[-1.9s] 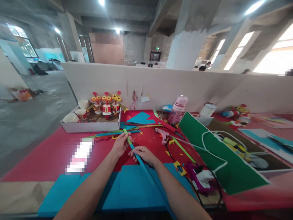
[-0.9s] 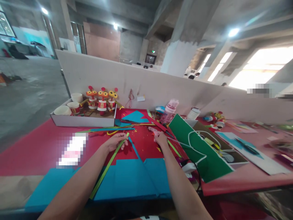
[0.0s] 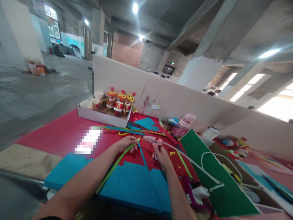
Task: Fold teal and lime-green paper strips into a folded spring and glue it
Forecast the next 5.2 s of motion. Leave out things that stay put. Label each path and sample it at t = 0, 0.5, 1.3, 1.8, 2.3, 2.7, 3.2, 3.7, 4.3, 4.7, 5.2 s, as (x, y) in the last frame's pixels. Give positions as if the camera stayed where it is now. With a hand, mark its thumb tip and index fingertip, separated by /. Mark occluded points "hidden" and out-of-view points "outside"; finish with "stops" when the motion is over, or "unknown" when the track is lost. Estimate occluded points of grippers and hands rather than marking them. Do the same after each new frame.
pink hot glue gun: (154, 142) (152, 143) (151, 143) (151, 143) (152, 143) (152, 143) (152, 143) (158, 142) (161, 141) stops
right hand: (154, 145)/(152, 146) (152, 147)/(151, 149) (152, 147)/(150, 148) (152, 147)/(151, 147) (151, 147)/(151, 147) (151, 147)/(151, 147) (152, 147)/(151, 149) (157, 145)/(155, 147) (161, 141)/(164, 144) (138, 146)/(141, 146) (140, 142)/(143, 142)

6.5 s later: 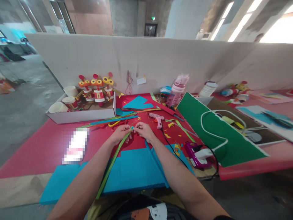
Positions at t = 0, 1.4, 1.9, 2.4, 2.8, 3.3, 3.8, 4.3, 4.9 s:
lime-green paper strip: (115, 156) (115, 157) (120, 162) (133, 121) (150, 116) (152, 116) (151, 118) (148, 119) (153, 119)
teal paper strip: (152, 155) (151, 156) (152, 156) (111, 103) (128, 112) (132, 112) (123, 115) (123, 116) (128, 115)
left hand: (134, 129)/(132, 132) (133, 129)/(133, 132) (131, 131)/(130, 132) (102, 114)/(101, 116) (130, 124)/(128, 125) (129, 123)/(129, 124) (130, 124)/(127, 126) (130, 124)/(128, 125) (132, 125)/(131, 128)
right hand: (132, 128)/(136, 128) (133, 127)/(135, 129) (131, 130)/(133, 131) (141, 122)/(139, 123) (133, 124)/(132, 124) (132, 126)/(133, 128) (131, 127)/(132, 130) (131, 127)/(132, 129) (134, 124)/(133, 127)

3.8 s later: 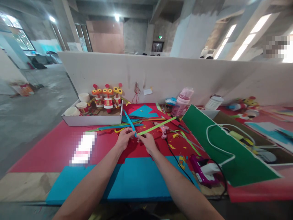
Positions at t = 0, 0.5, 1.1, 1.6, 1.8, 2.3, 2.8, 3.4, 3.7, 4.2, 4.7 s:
lime-green paper strip: (156, 126) (153, 127) (159, 129) (160, 128) (158, 129) (160, 128) (163, 138) (113, 141) (110, 133) (111, 129) (112, 125)
teal paper strip: (130, 122) (131, 123) (135, 122) (134, 123) (134, 122) (133, 122) (134, 123) (140, 122) (141, 123) (141, 123) (144, 122)
left hand: (136, 131)/(133, 133) (136, 131)/(133, 132) (138, 133)/(136, 135) (137, 132)/(135, 133) (137, 132)/(136, 133) (138, 134)/(135, 135) (138, 135)/(136, 136) (140, 136)/(139, 135) (138, 133)/(136, 135) stops

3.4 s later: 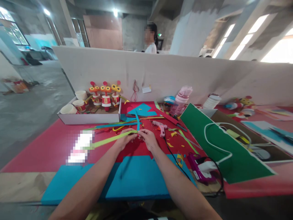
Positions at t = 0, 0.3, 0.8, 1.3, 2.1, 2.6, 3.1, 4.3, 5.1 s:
lime-green paper strip: (111, 139) (108, 132) (109, 127) (110, 123) (116, 116) (119, 114) (121, 113) (140, 115) (141, 120)
teal paper strip: (138, 120) (140, 121) (140, 121) (142, 121) (161, 119) (157, 133) (135, 171) (107, 130) (110, 125)

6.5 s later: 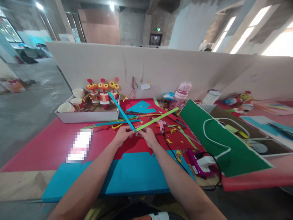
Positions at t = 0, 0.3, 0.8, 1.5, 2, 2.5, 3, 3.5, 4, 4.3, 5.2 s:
lime-green paper strip: (157, 119) (157, 122) (165, 141) (160, 147) (122, 120) (108, 125) (107, 128) (107, 129) (110, 120) (119, 113) (126, 109)
teal paper strip: (122, 112) (122, 112) (122, 111) (138, 114) (139, 114) (138, 114) (137, 109) (140, 111) (152, 107) (155, 112) (159, 122)

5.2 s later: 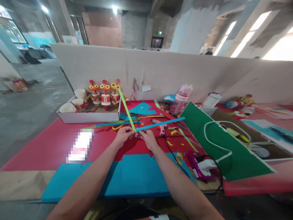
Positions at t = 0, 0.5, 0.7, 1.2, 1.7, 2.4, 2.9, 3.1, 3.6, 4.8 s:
lime-green paper strip: (127, 110) (129, 111) (130, 111) (134, 109) (137, 107) (139, 107) (138, 108) (139, 108) (144, 107) (157, 117)
teal paper strip: (160, 124) (165, 145) (123, 159) (109, 142) (107, 134) (108, 131) (109, 131) (109, 131) (112, 126) (125, 113)

